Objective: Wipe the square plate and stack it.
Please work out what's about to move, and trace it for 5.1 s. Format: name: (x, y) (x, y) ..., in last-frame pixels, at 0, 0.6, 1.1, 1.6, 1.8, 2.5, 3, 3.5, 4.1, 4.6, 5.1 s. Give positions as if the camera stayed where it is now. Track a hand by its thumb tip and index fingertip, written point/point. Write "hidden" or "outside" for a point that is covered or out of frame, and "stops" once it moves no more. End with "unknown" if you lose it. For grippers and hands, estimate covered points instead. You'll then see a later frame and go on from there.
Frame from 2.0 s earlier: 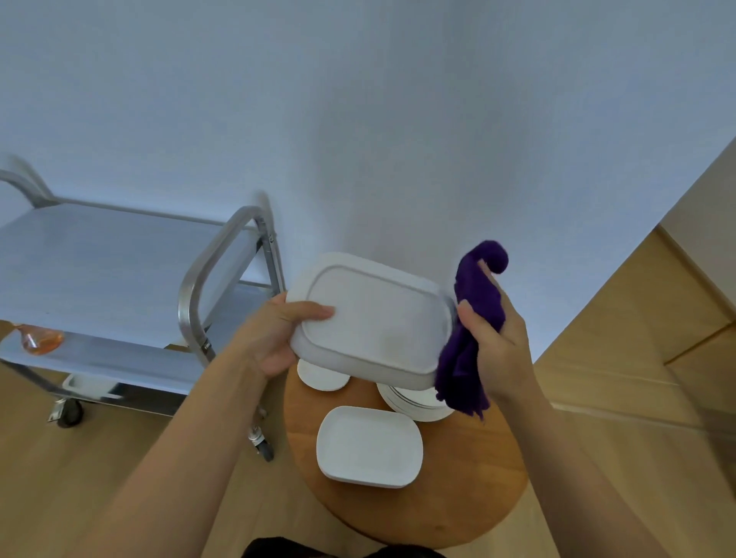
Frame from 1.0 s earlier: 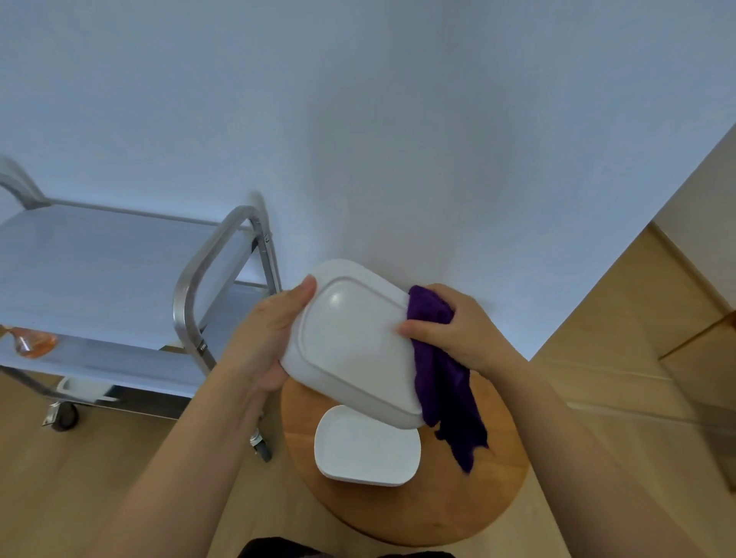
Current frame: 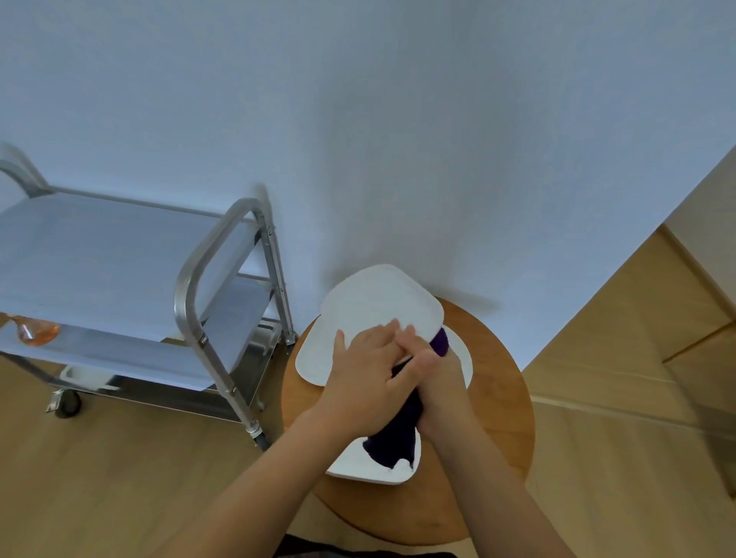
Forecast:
purple cloth: (398, 426) (448, 436) (425, 441) (403, 431) (393, 420) (367, 408) (383, 407) (425, 381) (475, 345) (405, 340) (370, 363)
white rectangular plate: (379, 308) (365, 408) (367, 437) (364, 441) (358, 450) stops
white rectangular plate: (314, 354) (314, 354) (314, 354) (314, 354) (314, 354) (314, 287) (312, 278) (353, 328) (392, 356) (412, 372) (401, 355)
left hand: (421, 351)/(421, 335) (304, 399)/(309, 397) (318, 429)/(317, 427) (318, 425)/(318, 436) (306, 380)/(304, 393) (303, 385)/(300, 384) (300, 366)/(300, 364) (305, 358)/(319, 356) (329, 332)/(346, 341) (346, 333)/(364, 340) (321, 311)/(353, 331)
right hand: (403, 335)/(398, 333) (423, 391)/(433, 387) (424, 412)/(427, 409) (402, 410)/(406, 403) (395, 398)/(399, 393) (367, 384)/(378, 376) (383, 385)/(392, 378) (416, 344)/(416, 337) (447, 365)/(470, 317) (365, 394)/(369, 329) (383, 458)/(357, 403)

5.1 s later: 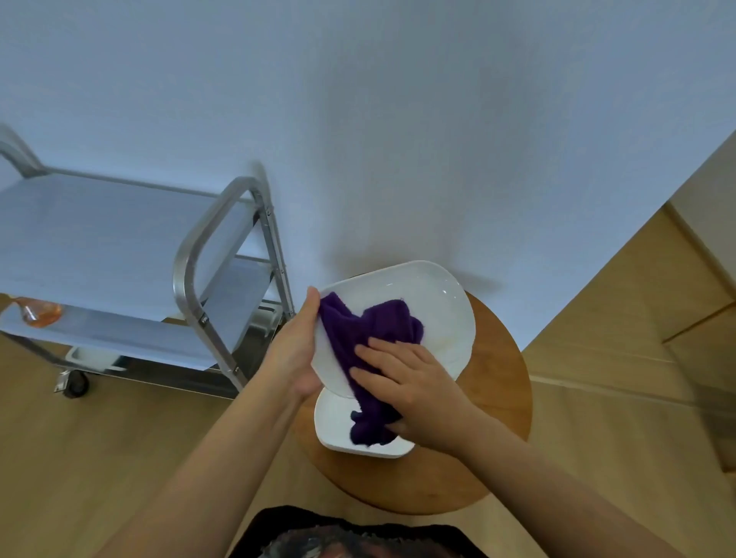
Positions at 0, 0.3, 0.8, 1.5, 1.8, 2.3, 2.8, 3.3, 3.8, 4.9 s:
purple cloth: (368, 339) (420, 334) (387, 353) (409, 367) (462, 347) (419, 303) (388, 396) (460, 371) (395, 390) (426, 319)
white rectangular plate: (397, 326) (373, 336) (353, 313) (382, 331) (379, 355) (369, 360) (362, 311) (358, 309) (369, 378) (394, 275)
left hand: (319, 288)/(351, 307) (314, 285)/(338, 303) (334, 320)/(336, 314) (339, 314)/(348, 316) (342, 324)/(355, 323) (356, 312)/(370, 316) (313, 283)/(340, 308) (319, 320)/(320, 287) (355, 366)/(382, 339) (365, 286)/(354, 267)
right hand: (381, 431)/(355, 378) (411, 383)/(407, 362) (382, 401)/(380, 369) (424, 425)/(399, 389) (468, 300)/(488, 276) (368, 323)/(386, 285) (363, 350)/(371, 325) (462, 304)/(471, 297) (369, 364)/(361, 314) (444, 284)/(439, 281)

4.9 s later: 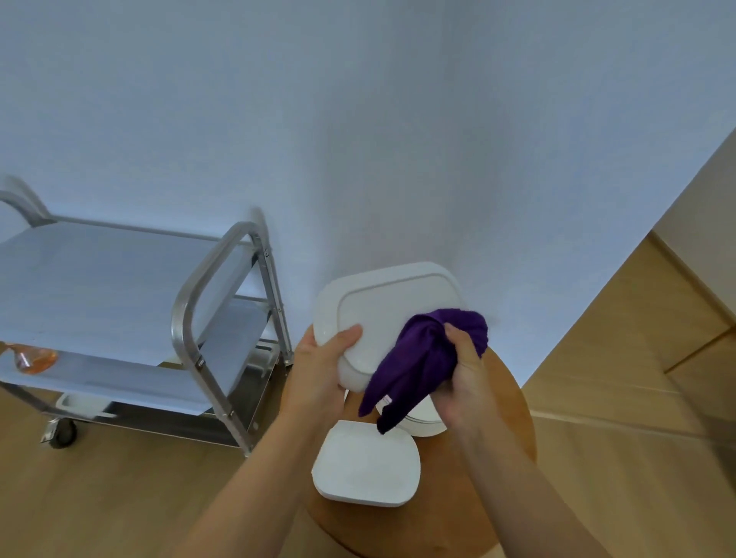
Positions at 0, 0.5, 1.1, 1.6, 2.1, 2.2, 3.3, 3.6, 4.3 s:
purple cloth: (419, 359) (409, 384) (411, 292) (389, 371) (451, 440) (454, 449) (423, 460) (393, 441) (374, 425)
white rectangular plate: (385, 319) (380, 325) (373, 331) (379, 284) (393, 394) (390, 400) (369, 465) (363, 471) (363, 471)
left hand: (358, 329)/(348, 311) (363, 314)/(376, 313) (364, 309)/(369, 305) (383, 320)/(396, 334) (389, 440)/(369, 374) (372, 425)/(332, 369) (319, 447)/(308, 445) (311, 418)/(310, 431) (300, 402)/(297, 402)
right hand: (434, 325)/(430, 321) (406, 336)/(451, 303) (391, 298)/(402, 250) (390, 326)/(396, 303) (434, 386)/(439, 374) (438, 400)/(442, 386) (418, 437)/(430, 418) (389, 421)/(399, 403) (371, 404)/(382, 390)

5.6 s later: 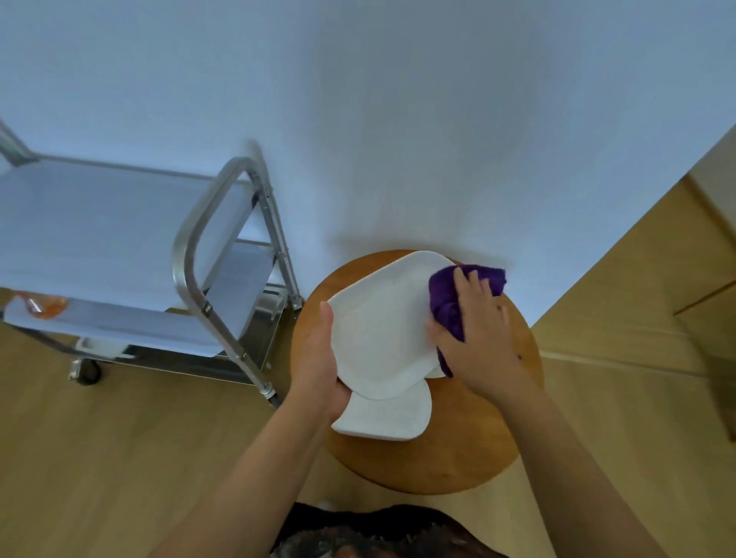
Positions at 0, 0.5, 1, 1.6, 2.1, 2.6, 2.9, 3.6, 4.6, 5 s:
purple cloth: (451, 299) (433, 285) (354, 308) (421, 319) (409, 335) (480, 362) (410, 320) (439, 332) (490, 339) (457, 329)
white rectangular plate: (389, 324) (386, 332) (398, 294) (382, 292) (356, 307) (367, 351) (378, 404) (362, 300) (393, 348) (415, 281)
left hand: (330, 301)/(355, 302) (346, 302)/(370, 297) (322, 278)/(355, 285) (333, 273)/(342, 273) (311, 292)/(314, 301) (331, 291)/(331, 303) (392, 306)/(391, 327) (319, 227)/(329, 240) (370, 284)/(378, 306) (357, 250)/(374, 258)
right hand: (427, 312)/(456, 263) (386, 296)/(418, 260) (333, 359)/(321, 309) (414, 358)/(412, 337) (408, 384)/(400, 358) (470, 322)/(471, 304) (394, 334)/(371, 282) (394, 307)/(395, 291) (440, 303)/(444, 286) (436, 263)/(445, 268)

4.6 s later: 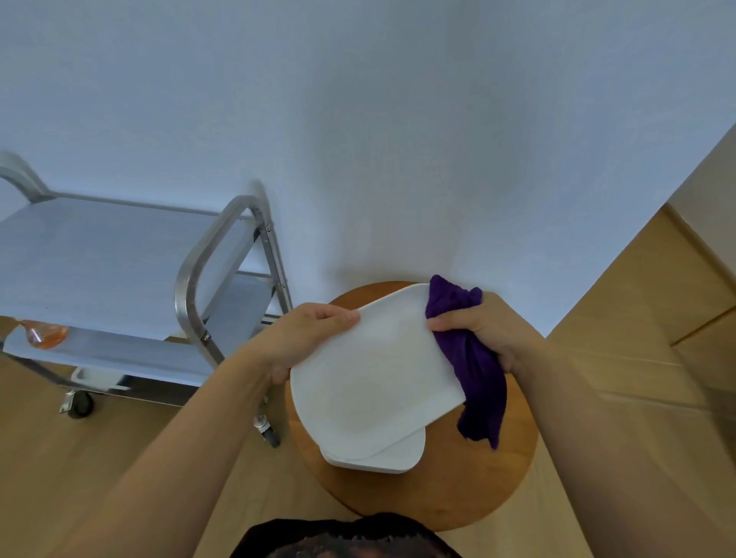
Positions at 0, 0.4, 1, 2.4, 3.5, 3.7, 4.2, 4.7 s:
purple cloth: (471, 362) (441, 353) (428, 288) (467, 331) (424, 390) (426, 402) (469, 429) (459, 433)
white rectangular plate: (379, 370) (400, 307) (398, 331) (388, 337) (393, 336) (384, 335) (395, 394) (371, 414)
left hand: (359, 310)/(367, 331) (347, 279)/(363, 286) (362, 303)/(381, 309) (324, 299)/(358, 298) (389, 332)/(389, 364) (427, 380)/(425, 357) (341, 356)/(341, 357) (320, 409)/(315, 409)
right hand: (424, 328)/(429, 312) (420, 291)/(429, 296) (393, 300)/(416, 259) (453, 313)/(469, 291) (440, 323)/(435, 340) (406, 342)/(407, 344) (437, 367)/(433, 357) (451, 393)/(458, 393)

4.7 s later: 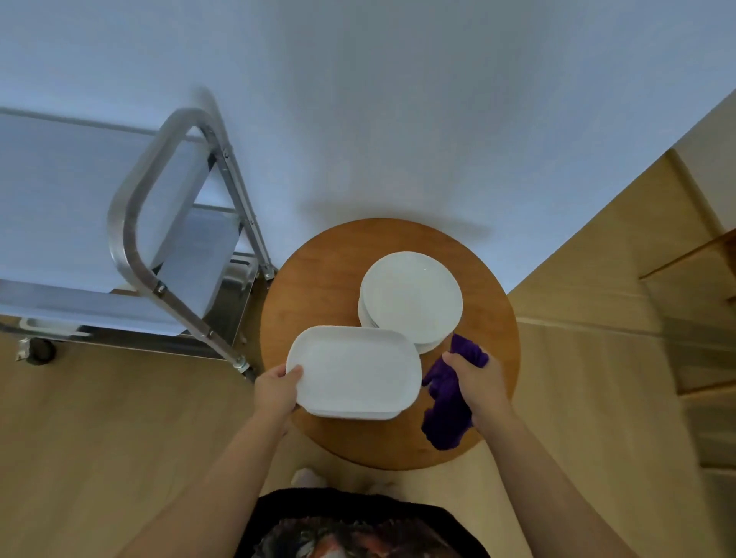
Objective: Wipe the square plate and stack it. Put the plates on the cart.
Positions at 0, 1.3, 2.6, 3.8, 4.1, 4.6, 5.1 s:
purple cloth: (449, 394) (443, 374) (443, 374) hidden hidden hidden hidden
white rectangular plate: (354, 369) (355, 384) (268, 388) outside outside outside outside
stack of white rectangular plates: (354, 385) (356, 388) (269, 390) outside outside outside outside
left hand: (298, 367)/(293, 366) (307, 361)/(305, 367) (174, 381)/(209, 391) outside outside outside outside
right hand: (442, 352)/(449, 352) (392, 365)/(400, 363) (301, 328)/(294, 345) outside outside outside outside

